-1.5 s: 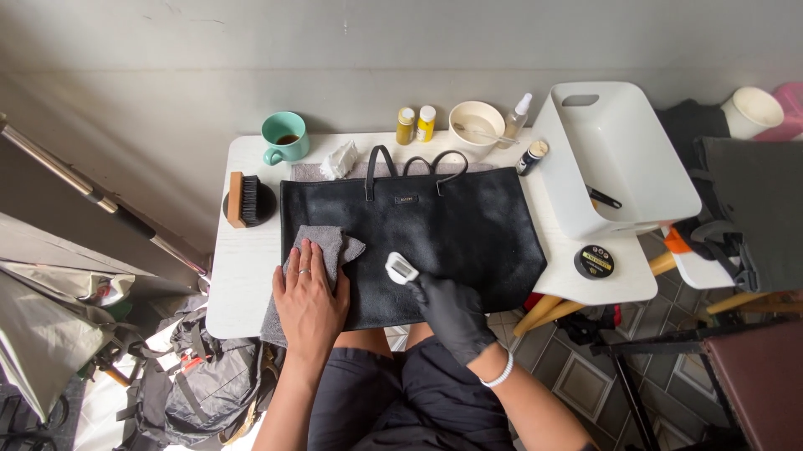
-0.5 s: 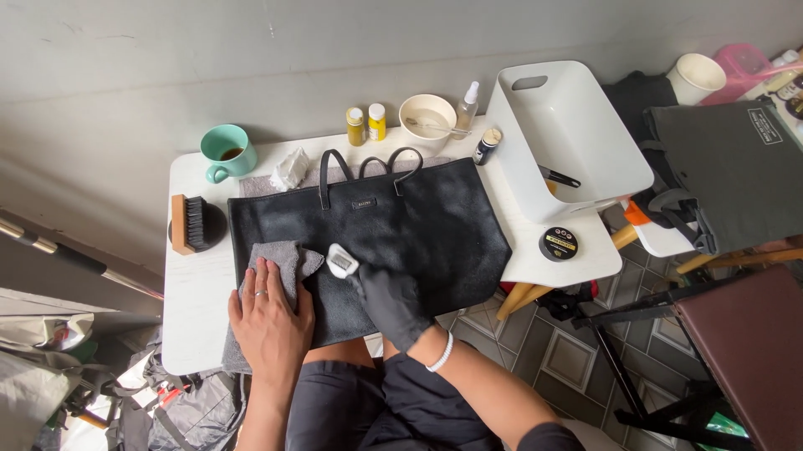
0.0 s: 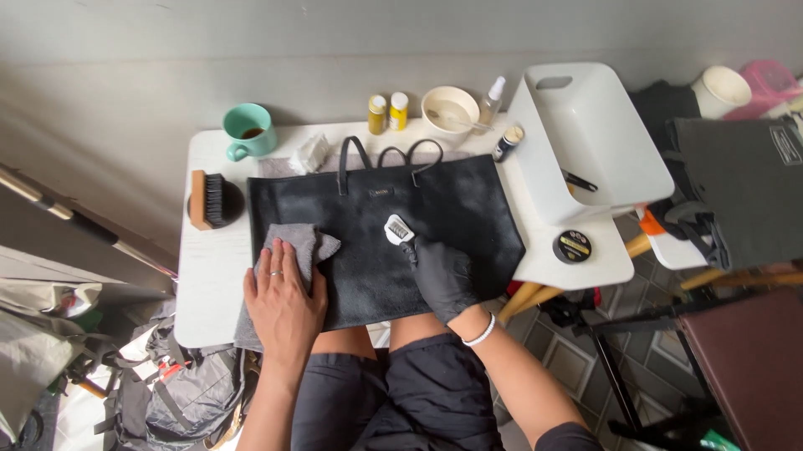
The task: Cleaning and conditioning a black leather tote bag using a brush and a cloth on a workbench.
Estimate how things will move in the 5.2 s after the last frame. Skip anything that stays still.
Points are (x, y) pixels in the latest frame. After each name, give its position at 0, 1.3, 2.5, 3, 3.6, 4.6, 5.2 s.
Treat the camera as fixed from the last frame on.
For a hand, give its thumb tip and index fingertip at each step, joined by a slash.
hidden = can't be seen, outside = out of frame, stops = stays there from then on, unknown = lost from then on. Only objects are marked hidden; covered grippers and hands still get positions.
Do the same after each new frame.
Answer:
small brush with white head and black handle: (405, 241) (454, 249) (336, 240) (408, 293) (401, 251) (288, 189) (341, 230)
grey microfiber cloth: (290, 254) (289, 256) (302, 270) (303, 229) (313, 254) (304, 302) (305, 301)
left hand: (315, 271)/(287, 244) (313, 276)/(284, 249) (309, 298)/(296, 268) (317, 222)/(312, 201) (318, 270)/(317, 240) (314, 323)/(310, 285) (313, 322)/(311, 285)
right hand: (409, 246)/(423, 255) (452, 256)/(465, 269) (342, 248)/(353, 253) (409, 303)/(419, 306) (399, 256)/(417, 264) (285, 192)/(302, 198) (342, 236)/(349, 226)

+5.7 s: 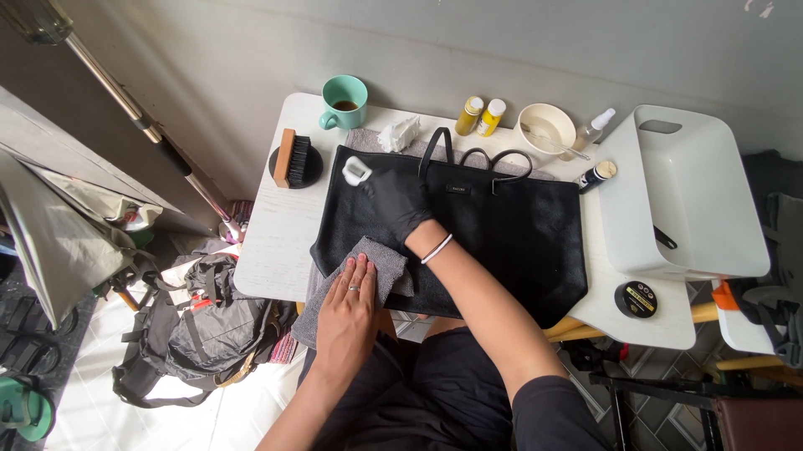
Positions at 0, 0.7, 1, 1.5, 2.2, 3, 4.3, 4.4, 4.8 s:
small brush with white head and black handle: (364, 180) (414, 185) (367, 178) (434, 220) (379, 257) (359, 195) (355, 229) (355, 226) (383, 262)
grey microfiber cloth: (361, 278) (362, 276) (359, 277) (362, 275) (287, 239) (289, 239) (291, 229) stops
left hand: (364, 298)/(370, 264) (367, 297)/(371, 262) (366, 298)/(370, 263) (363, 300)/(370, 263) (294, 234)/(281, 225) (287, 236)/(278, 240) (315, 236)/(281, 240) stops
right hand: (365, 184)/(378, 187) (411, 190)/(424, 198) (366, 185)/(377, 190) (430, 230)/(441, 230) (385, 266)/(394, 265) (360, 201)/(370, 210) (357, 237)/(370, 246) (357, 236)/(368, 243) (381, 271)/(394, 272)

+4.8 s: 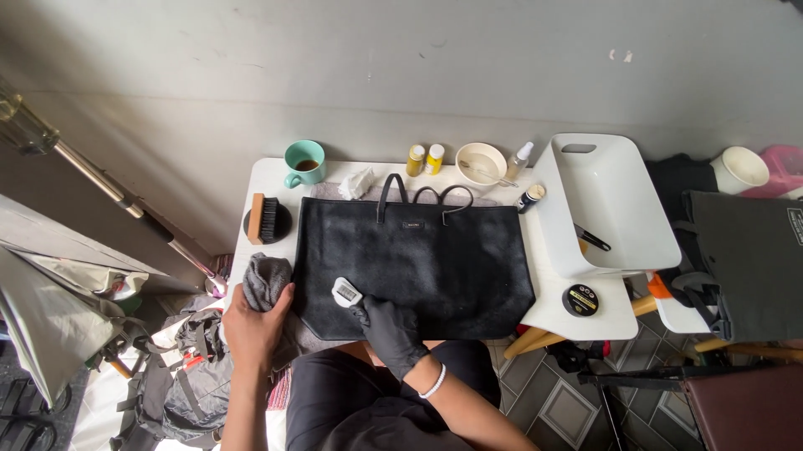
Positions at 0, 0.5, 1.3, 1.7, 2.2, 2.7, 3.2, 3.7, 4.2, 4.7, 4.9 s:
small brush with white head and black handle: (355, 302) (440, 327) (365, 264) (336, 246) (403, 303) (452, 329) (403, 301) (377, 250) (390, 274) (445, 312) (455, 322)
grey microfiber cloth: (267, 283) (268, 285) (264, 281) (266, 283) (270, 284) (324, 253) (347, 260) (348, 258) (340, 260) (346, 259) (349, 259)
left hand: (289, 286)/(263, 295) (289, 288)/(263, 290) (283, 286)/(258, 291) (285, 287)/(257, 294) (289, 288)/(261, 300) (338, 266)/(321, 261) (356, 273)/(343, 270) stops
right hand: (354, 310)/(367, 309) (443, 339)/(449, 336) (365, 270)/(378, 276) (337, 252)/(344, 255) (407, 315)/(410, 307) (453, 337)/(458, 340) (400, 308)/(412, 313) (381, 269)/(384, 263) (386, 281)/(399, 283) (445, 317)/(452, 324) (456, 328)/(461, 328)

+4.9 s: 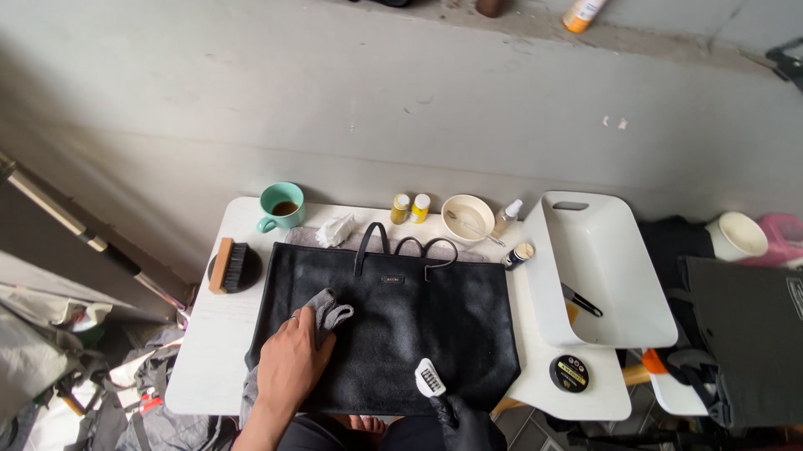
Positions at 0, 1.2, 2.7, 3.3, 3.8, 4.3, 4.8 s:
small brush with white head and black handle: (434, 390) (392, 341) (422, 316) (374, 373) (438, 387) (437, 340) (367, 362)
right hand: (433, 399)/(440, 397) (380, 359)/(393, 353) (412, 323)/(426, 335) (364, 393)/(380, 392) (436, 403)/(446, 392) (431, 351)/(440, 359) (353, 380)/(365, 377)

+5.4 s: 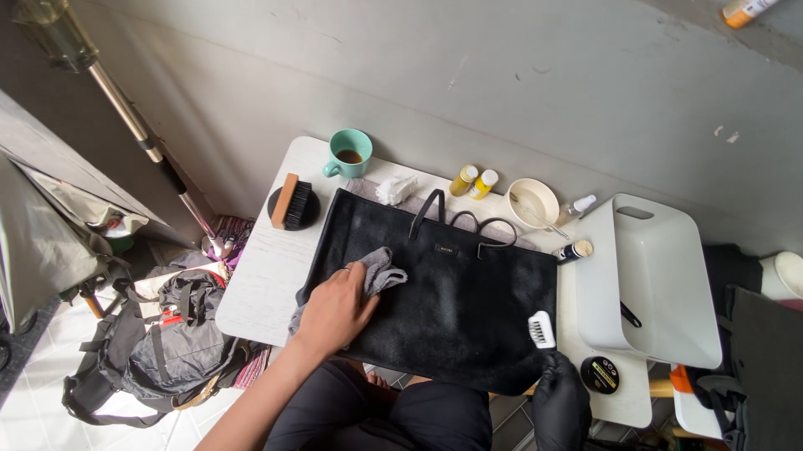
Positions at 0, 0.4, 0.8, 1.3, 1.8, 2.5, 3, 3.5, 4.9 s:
small brush with white head and black handle: (545, 343) (562, 334) (566, 318) (563, 326) stops
grey microfiber cloth: (373, 274) (373, 274) (373, 274) (371, 275) (298, 322) (370, 278) (345, 258) (341, 260) (357, 262)
wooden brush with black bristles: (290, 202) (290, 202) (290, 202) (290, 202) (281, 209) (380, 214) (395, 277) (376, 329) (397, 351)
left hand: (377, 295)/(361, 284) (376, 296)/(360, 283) (377, 296)/(360, 285) (376, 298)/(359, 284) (379, 302)/(361, 290) (377, 299)/(361, 285) (350, 275)/(335, 274) (346, 271)/(326, 280) (361, 278)/(338, 279)
right hand: (547, 365)/(548, 351) (568, 354)/(572, 342) (564, 327)/(587, 310) (440, 272)/(436, 257) (290, 191)/(290, 181) (364, 235)/(386, 205) (393, 287)/(385, 266) (365, 338)/(362, 305) (394, 357)/(394, 327)

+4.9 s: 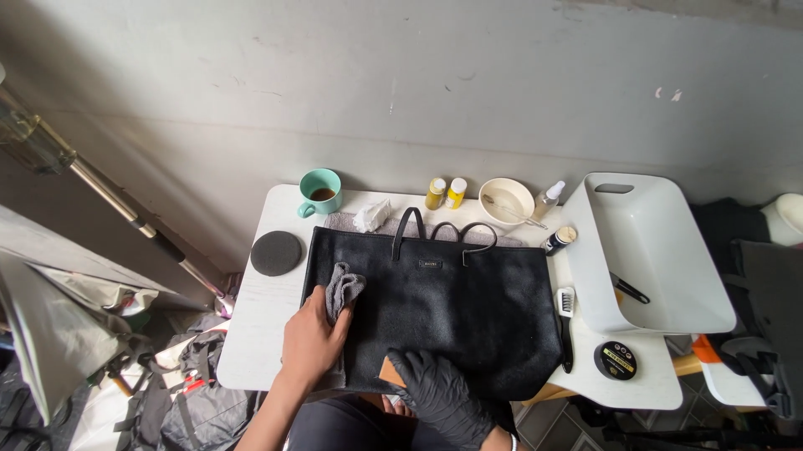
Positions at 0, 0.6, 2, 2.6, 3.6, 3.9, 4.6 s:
grey microfiber cloth: (341, 293) (341, 294) (331, 301) (318, 305) (308, 312) (267, 334) (273, 307)
wooden brush with black bristles: (401, 375) (391, 295) (391, 323) (326, 268) (398, 359) (409, 327) (311, 254)
left hand: (348, 309)/(326, 314) (350, 312)/(330, 311) (334, 315)/(330, 308) (322, 314)/(313, 305) (301, 306)/(296, 289) (261, 318)/(246, 332) (295, 323)/(282, 297)
right hand: (398, 382)/(391, 351) (387, 301)/(377, 275) (383, 332)/(377, 304) (324, 275)/(320, 254) (401, 360)/(387, 337) (401, 337)/(401, 308) (302, 259)/(300, 230)

